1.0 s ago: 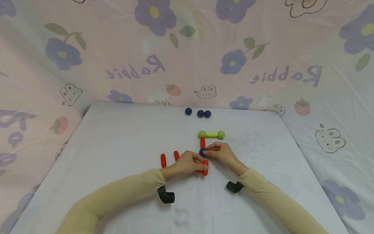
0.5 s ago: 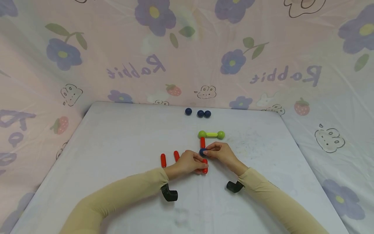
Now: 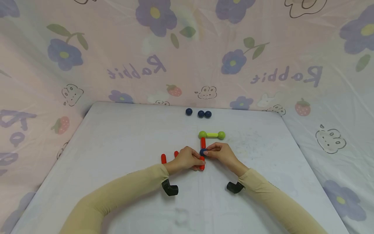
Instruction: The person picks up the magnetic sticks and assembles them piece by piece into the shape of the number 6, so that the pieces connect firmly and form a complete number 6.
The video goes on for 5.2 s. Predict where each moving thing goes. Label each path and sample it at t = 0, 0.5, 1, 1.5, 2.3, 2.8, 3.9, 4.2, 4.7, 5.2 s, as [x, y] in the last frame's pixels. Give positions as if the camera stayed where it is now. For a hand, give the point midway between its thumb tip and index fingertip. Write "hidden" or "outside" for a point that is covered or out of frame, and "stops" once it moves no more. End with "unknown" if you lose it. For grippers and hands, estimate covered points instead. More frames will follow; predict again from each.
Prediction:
right hand: [207, 153] [207, 152] [207, 152] [207, 152] [211, 140] [212, 117] [211, 110] [210, 112] [211, 113] [213, 110]

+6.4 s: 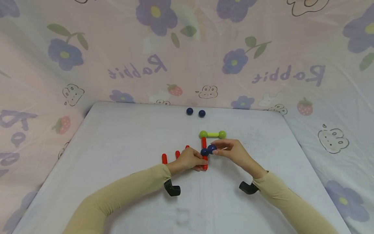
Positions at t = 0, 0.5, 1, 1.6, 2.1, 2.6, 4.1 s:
dark blue magnetic ball: [212, 150] [208, 174] stops
left hand: [208, 163] [208, 164] [208, 164] [207, 164] [207, 164] [205, 165] [208, 177]
right hand: [214, 149] [211, 175] [209, 176] [210, 176] [210, 177] [210, 177] [188, 153]

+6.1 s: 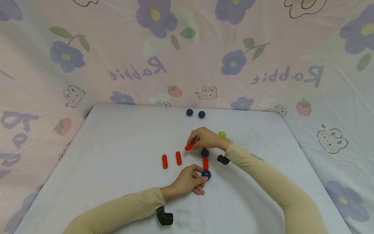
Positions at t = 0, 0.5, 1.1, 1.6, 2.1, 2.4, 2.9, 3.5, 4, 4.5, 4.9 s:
red magnetic stick: [190, 146] [201, 144] [215, 150] [218, 151] [216, 153] stops
right hand: [191, 147] [202, 146] [216, 152] [219, 154] [217, 155] [217, 155] [217, 152] [193, 146] [179, 156] [179, 162] [178, 165]

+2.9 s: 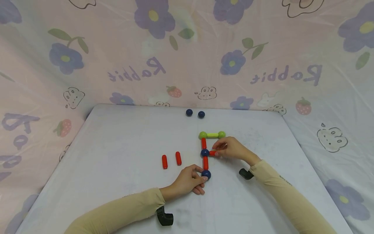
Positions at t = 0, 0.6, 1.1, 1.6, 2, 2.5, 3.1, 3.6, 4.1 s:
red magnetic stick: [178, 159] [178, 159] [178, 159] [178, 159] [178, 160] [178, 160] [187, 153] [209, 160] [220, 173]
right hand: [216, 152] [193, 146] [179, 156] [178, 162] [178, 165] [178, 166] [186, 156] [207, 163] [218, 176]

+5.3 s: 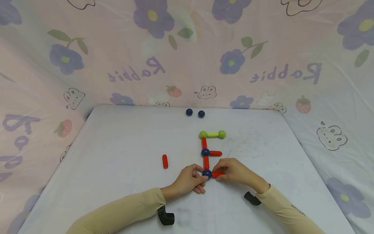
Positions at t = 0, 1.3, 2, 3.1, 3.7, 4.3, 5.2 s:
dark blue magnetic ball: [202, 114] [202, 114] [201, 114] [204, 110] [221, 131] [226, 150] [225, 152]
left hand: [208, 176] [208, 177] [208, 177] [214, 152] stops
right hand: [216, 177] [206, 111] [204, 111] [206, 109] [224, 130] [229, 150] [228, 152]

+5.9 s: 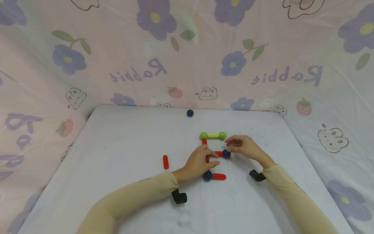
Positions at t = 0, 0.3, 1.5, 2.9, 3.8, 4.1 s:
dark blue magnetic ball: [190, 113] [190, 113] [190, 113] [190, 113] [192, 114] [200, 123]
left hand: [220, 163] [219, 174] [218, 179] stops
right hand: [229, 147] [225, 138] [196, 109] [191, 112] [194, 113] [202, 123]

